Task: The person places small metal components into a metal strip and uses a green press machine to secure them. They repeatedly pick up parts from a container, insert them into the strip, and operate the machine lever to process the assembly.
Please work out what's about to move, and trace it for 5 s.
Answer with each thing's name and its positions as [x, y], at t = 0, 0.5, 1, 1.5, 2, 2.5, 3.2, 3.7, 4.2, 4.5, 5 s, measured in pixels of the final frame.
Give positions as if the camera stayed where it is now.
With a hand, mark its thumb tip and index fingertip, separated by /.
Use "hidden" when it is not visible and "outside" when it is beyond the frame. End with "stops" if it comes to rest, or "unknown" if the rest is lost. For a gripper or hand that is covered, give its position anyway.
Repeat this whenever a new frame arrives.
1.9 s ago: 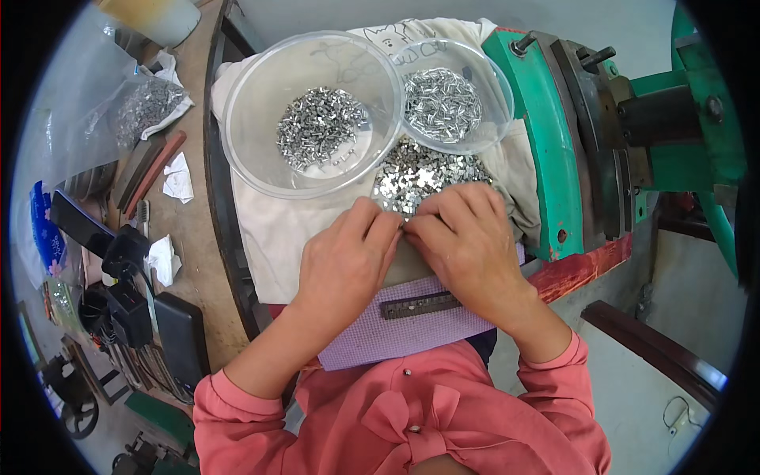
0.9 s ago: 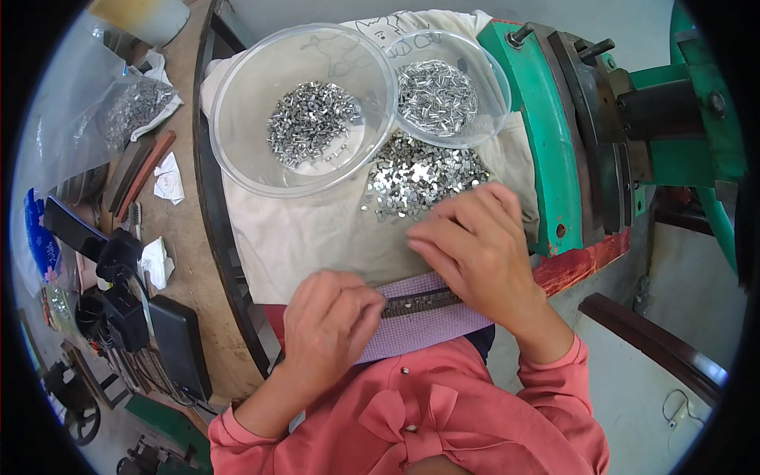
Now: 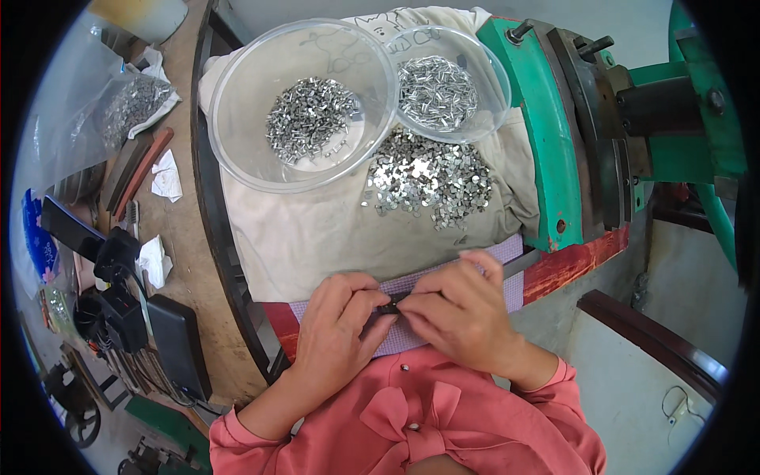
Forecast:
left hand: [385, 320]/[380, 300] [374, 227]/[375, 212] [365, 230]/[361, 226] [353, 234]/[355, 229] [378, 300]/[380, 296] [403, 311]/[404, 299] [391, 313]/[393, 303] [397, 309]/[400, 298] [382, 316]/[388, 308] stops
right hand: [412, 312]/[411, 305] [420, 218]/[427, 213] [421, 237]/[427, 236] [440, 304]/[442, 298] [433, 310]/[431, 302] [432, 308]/[434, 298] [449, 302]/[453, 294] [441, 304]/[444, 297] [439, 305]/[436, 298] [446, 307]/[449, 301] [440, 308]/[442, 302]

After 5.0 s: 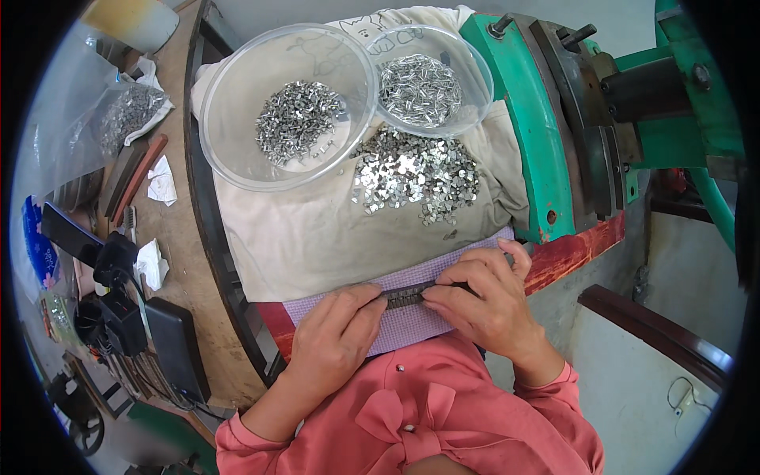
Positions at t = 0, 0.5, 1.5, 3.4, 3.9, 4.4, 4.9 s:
left hand: [373, 314]/[378, 304] [373, 311]/[374, 300] [373, 316]/[367, 304] [149, 276]/[145, 276] [152, 278]/[150, 279] [135, 289]/[130, 288] [235, 351]/[225, 341]
right hand: [433, 304]/[434, 297] [423, 306]/[420, 301] [408, 309]/[404, 302] [414, 264]/[412, 260] [414, 264]/[411, 260] [412, 264]/[410, 261] [398, 321]/[385, 279]

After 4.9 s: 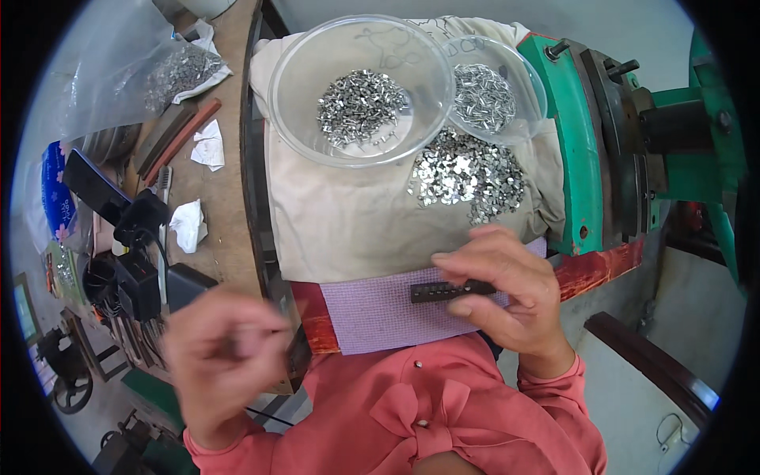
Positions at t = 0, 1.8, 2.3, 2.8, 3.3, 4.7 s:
wooden toothpick: hidden [437, 286] [436, 291] [435, 288] [442, 287] [220, 267]
left hand: [270, 321]/[264, 309] [359, 273]/[351, 237] [356, 270]/[349, 233] [355, 269]/[348, 232] [353, 263]/[354, 245] [367, 280]/[368, 268]
right hand: [441, 310]/[438, 267] [451, 281]/[447, 270] [452, 281]/[448, 270] [454, 282]/[448, 271] [464, 279]/[458, 267] [459, 249]/[457, 237]

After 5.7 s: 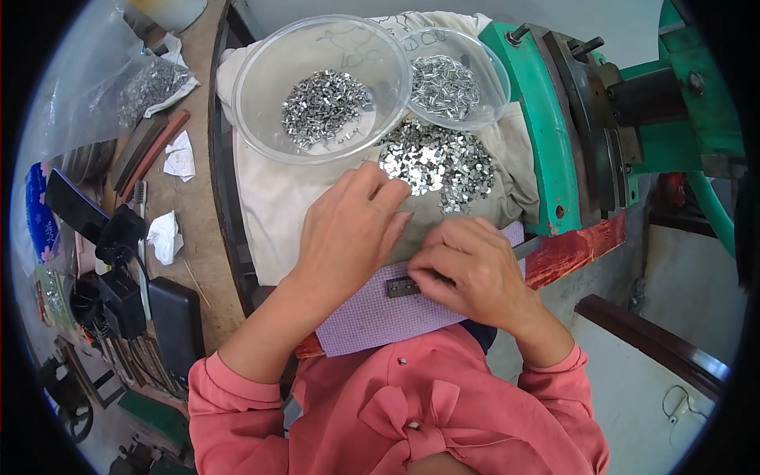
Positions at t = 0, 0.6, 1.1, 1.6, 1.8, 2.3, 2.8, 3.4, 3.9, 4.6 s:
left hand: [399, 211]/[401, 195] [371, 206]/[375, 190] [372, 214]/[373, 200] [370, 213]/[370, 204] [366, 222]/[366, 214] [372, 260]/[373, 252] [439, 291]/[438, 282] [427, 298]/[432, 278] [392, 305]/[395, 285] [381, 276]/[387, 266]
right hand: [419, 276]/[425, 269] [409, 300]/[408, 290] [426, 250]/[423, 237] [400, 198]/[400, 191] [394, 197]/[396, 188] [399, 218]/[403, 203] [458, 254]/[467, 242] [459, 291]/[466, 280] [446, 295]/[445, 283] [438, 262]/[442, 252]

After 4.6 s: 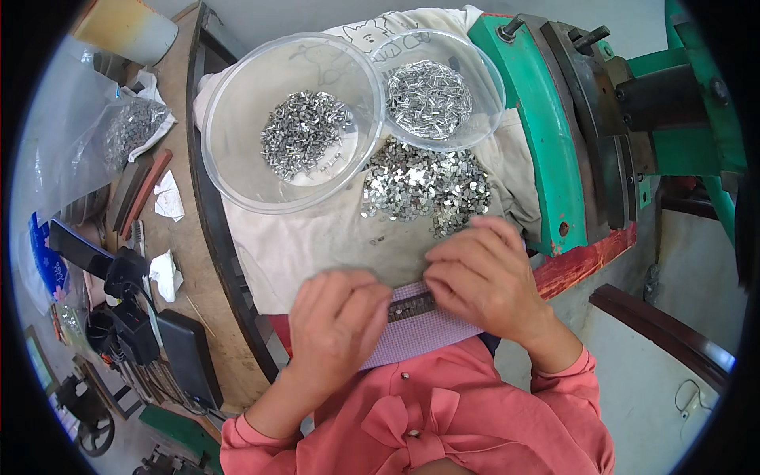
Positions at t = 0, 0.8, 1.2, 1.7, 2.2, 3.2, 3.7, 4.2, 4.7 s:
dark perforated metal strip: [411, 306] [411, 306] [411, 306] [411, 306] [411, 306] [415, 307] [381, 315] [392, 291] [394, 283]
left hand: [377, 300]/[380, 294] [387, 308]/[392, 300] [403, 315]/[407, 308] [408, 321]/[409, 306] [396, 319]/[393, 307] [410, 316]/[407, 301] [357, 332]/[344, 310] [347, 312]/[347, 300] [350, 303]/[344, 279]
right hand: [434, 284]/[437, 276] [429, 312]/[433, 303] [421, 270]/[423, 262] [409, 255]/[415, 247] [435, 309]/[438, 300] [444, 314]/[437, 306] [431, 317]/[429, 300] [441, 294]/[442, 278] [438, 289]/[443, 272]

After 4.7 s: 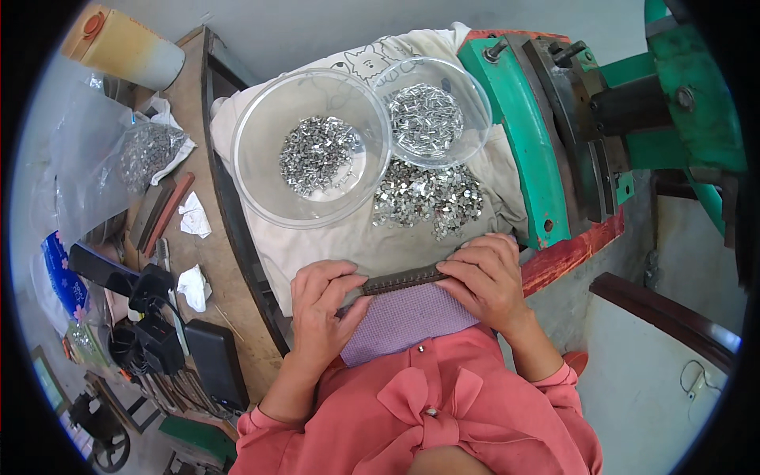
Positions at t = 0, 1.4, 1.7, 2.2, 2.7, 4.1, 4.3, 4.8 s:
left hand: [364, 301]/[358, 280] [363, 297]/[359, 277] [363, 295]/[364, 274] [358, 301]/[356, 280] [343, 312]/[336, 290] [428, 103]/[423, 87] [419, 97]/[418, 90] [406, 93]/[400, 93]
right hand: [441, 283]/[445, 268] [463, 207]/[468, 193] [431, 154]/[431, 134] [400, 128]/[401, 124] [389, 120]/[389, 114] [439, 84]/[432, 92] [435, 82]/[429, 93] [432, 87]/[416, 88]

